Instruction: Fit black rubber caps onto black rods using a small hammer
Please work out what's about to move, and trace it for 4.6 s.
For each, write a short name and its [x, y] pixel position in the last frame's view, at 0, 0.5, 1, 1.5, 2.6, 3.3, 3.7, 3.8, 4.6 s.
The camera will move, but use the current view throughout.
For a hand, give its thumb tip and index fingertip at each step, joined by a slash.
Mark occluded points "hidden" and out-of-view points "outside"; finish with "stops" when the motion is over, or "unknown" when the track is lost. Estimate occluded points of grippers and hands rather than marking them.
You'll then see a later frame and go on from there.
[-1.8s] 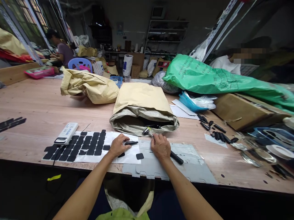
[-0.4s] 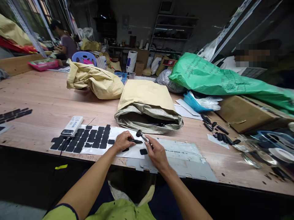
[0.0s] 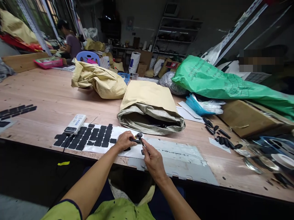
small hammer with black handle: [147, 150] [149, 152] [167, 145] [168, 145] [166, 146] [166, 145] [166, 145] [166, 145] [163, 148]
black rod: [136, 141] [135, 140] [137, 142] [134, 189] hidden hidden hidden hidden hidden
black rod: hidden hidden hidden hidden hidden [142, 133] [136, 140] [136, 139] [140, 141]
left hand: [136, 144]/[134, 142] [137, 144]/[135, 142] [136, 144]/[134, 142] [134, 197]/[134, 188] [154, 127]/[154, 123] [143, 136]/[143, 133] [137, 142]/[136, 139] [137, 143]/[136, 138] [139, 143]/[139, 140]
right hand: [144, 148]/[141, 139] [147, 149]/[143, 141] [160, 137]/[157, 133] [160, 137]/[158, 133] [158, 140]/[157, 140] [157, 140]/[156, 139] [157, 140]/[156, 139] [157, 140]/[156, 139] [153, 140]/[151, 136]

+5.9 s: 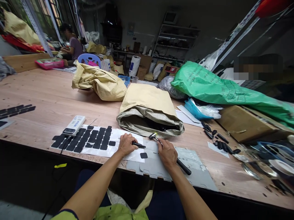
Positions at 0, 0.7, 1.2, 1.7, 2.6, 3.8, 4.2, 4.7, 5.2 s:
small hammer with black handle: [170, 153] [169, 153] [169, 153] [154, 152] [159, 151] [167, 154] stops
left hand: [137, 146]/[138, 145] [139, 147]/[138, 144] [140, 146]/[138, 144] [139, 146]/[138, 144] [139, 147]/[138, 144] [137, 196]/[138, 193] [130, 200]/[137, 190] [151, 124]/[152, 125] [149, 128]/[149, 126]
right hand: [159, 141]/[158, 139] [159, 143]/[158, 139] [159, 143]/[158, 140] [150, 147]/[148, 140] [155, 147]/[152, 141] [158, 146]/[157, 140] stops

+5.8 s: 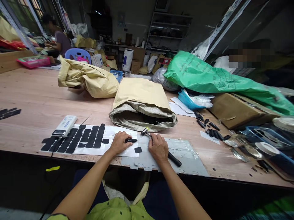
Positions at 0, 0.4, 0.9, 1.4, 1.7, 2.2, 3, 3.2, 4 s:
small hammer with black handle: [161, 147] [153, 143] [144, 151] [146, 153] [162, 147] [162, 144] [161, 145] [162, 145] [157, 141]
left hand: [132, 143]/[132, 140] [132, 143]/[131, 141] [133, 144]/[133, 141] [132, 144]/[133, 141] [132, 143]/[133, 141] [131, 138]/[131, 143] [138, 184]/[140, 182] [141, 147]/[143, 148] [137, 121]/[138, 123]
right hand: [152, 140]/[151, 134] [149, 140]/[147, 133] [141, 149]/[137, 140] [145, 150]/[140, 141] [153, 138]/[150, 133] [153, 137]/[151, 132] [153, 137]/[151, 132] [153, 137]/[151, 132] [144, 111]/[145, 100]

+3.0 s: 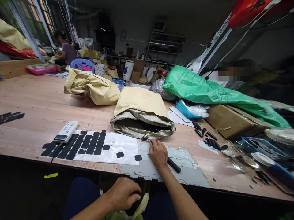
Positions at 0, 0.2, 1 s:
small hammer with black handle: [161, 153] [162, 153] [157, 148]
left hand: [138, 194]/[140, 191] [141, 154]/[143, 156] [138, 128]/[138, 130]
right hand: [153, 145]/[151, 140] [153, 145]/[151, 140] [144, 119]/[146, 109]

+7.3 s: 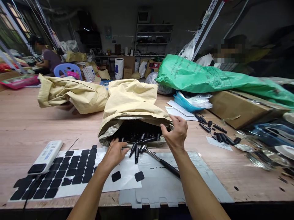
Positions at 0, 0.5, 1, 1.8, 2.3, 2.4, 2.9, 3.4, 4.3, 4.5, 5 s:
small hammer with black handle: [162, 162] [162, 162] [162, 162] [161, 162] [163, 164] [163, 164] [163, 166] [163, 175] [147, 196] [150, 194] [170, 174]
black rod: [133, 149] [133, 149] [133, 149] [133, 149] [133, 149] [132, 158] [129, 160] [131, 162] stops
left hand: [127, 149]/[128, 144] [120, 134]/[113, 128] [117, 143]/[116, 138] [118, 146]/[122, 149] [126, 153]/[126, 151] [133, 160]/[131, 156] [129, 165]/[129, 161] [132, 168]/[131, 164] [131, 169]/[132, 166] stops
right hand: [161, 124]/[166, 116] [160, 130]/[159, 132] [161, 141]/[168, 133] [163, 164]/[164, 161] [164, 164]/[165, 162] [164, 164]/[165, 162] [161, 165]/[163, 161] [161, 175]/[161, 169] [153, 203]/[146, 182] [157, 203]/[149, 182] [172, 177]/[169, 164]

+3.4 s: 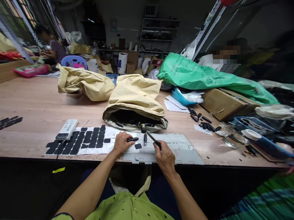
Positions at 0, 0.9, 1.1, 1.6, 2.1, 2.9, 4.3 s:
small hammer with black handle: [156, 142] [144, 153] [146, 152] [162, 143] [162, 148] [163, 148] [145, 152]
black rod: [145, 139] [145, 139] [145, 139] [145, 139] [145, 139] [145, 139] [130, 141]
left hand: [133, 141]/[133, 139] [133, 142]/[133, 140] [133, 142]/[133, 140] [133, 140]/[132, 141] [131, 136]/[129, 142] [134, 182]/[135, 177] [132, 143]/[131, 141]
right hand: [155, 144]/[155, 142] [148, 159]/[144, 147] [150, 159]/[146, 147] [163, 146]/[162, 139] [164, 149]/[162, 142] [164, 149]/[161, 143] [147, 155]/[145, 148]

